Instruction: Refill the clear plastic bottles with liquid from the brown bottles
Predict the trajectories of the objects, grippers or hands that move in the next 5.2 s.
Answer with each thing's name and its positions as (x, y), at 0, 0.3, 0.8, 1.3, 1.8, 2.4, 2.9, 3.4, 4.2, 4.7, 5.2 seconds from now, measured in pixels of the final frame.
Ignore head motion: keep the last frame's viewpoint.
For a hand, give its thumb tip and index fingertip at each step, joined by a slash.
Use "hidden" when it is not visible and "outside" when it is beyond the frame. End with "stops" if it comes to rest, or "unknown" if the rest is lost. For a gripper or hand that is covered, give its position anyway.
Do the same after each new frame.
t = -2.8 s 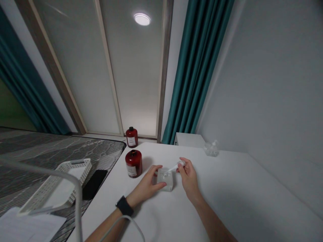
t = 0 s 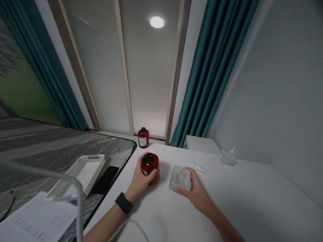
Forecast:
red-brown bottle with white label: (150, 169) (158, 174) (158, 176) stops
left hand: (155, 169)/(148, 154) (163, 180)/(157, 159) (163, 185)/(159, 162) (162, 190)/(162, 164) stops
right hand: (179, 188)/(182, 171) (175, 193)/(178, 172) (176, 195)/(180, 169) (181, 189)/(183, 163) (178, 190)/(179, 163) (179, 189)/(178, 162) (179, 189)/(177, 161) (179, 189)/(176, 160) (178, 188)/(175, 156) (178, 186)/(174, 156) (178, 185)/(173, 156)

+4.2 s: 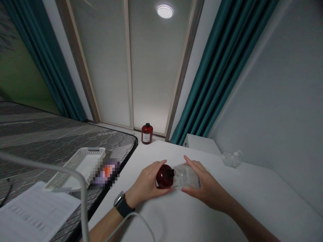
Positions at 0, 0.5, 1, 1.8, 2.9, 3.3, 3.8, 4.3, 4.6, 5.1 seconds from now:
right hand: (184, 188)/(182, 155) (184, 186)/(181, 155) (184, 185)/(179, 155) (183, 184)/(178, 154) (183, 183)/(177, 152) stops

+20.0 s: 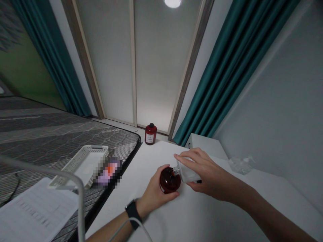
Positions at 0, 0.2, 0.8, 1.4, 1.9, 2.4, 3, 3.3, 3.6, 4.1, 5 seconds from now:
clear square plastic bottle: (189, 171) (189, 171) (188, 171) (188, 171) (187, 170) (186, 170) (185, 169) (185, 169) (184, 168) (183, 169) (180, 168)
right hand: (191, 179)/(172, 157) (191, 179)/(172, 158) (192, 178)/(173, 158) (194, 178)/(173, 159) (195, 177)/(172, 161) (195, 175)/(172, 161) (195, 173)/(171, 162) (195, 173)/(171, 163) (192, 173)/(171, 163) (190, 172)/(169, 166) (177, 179)/(166, 172)

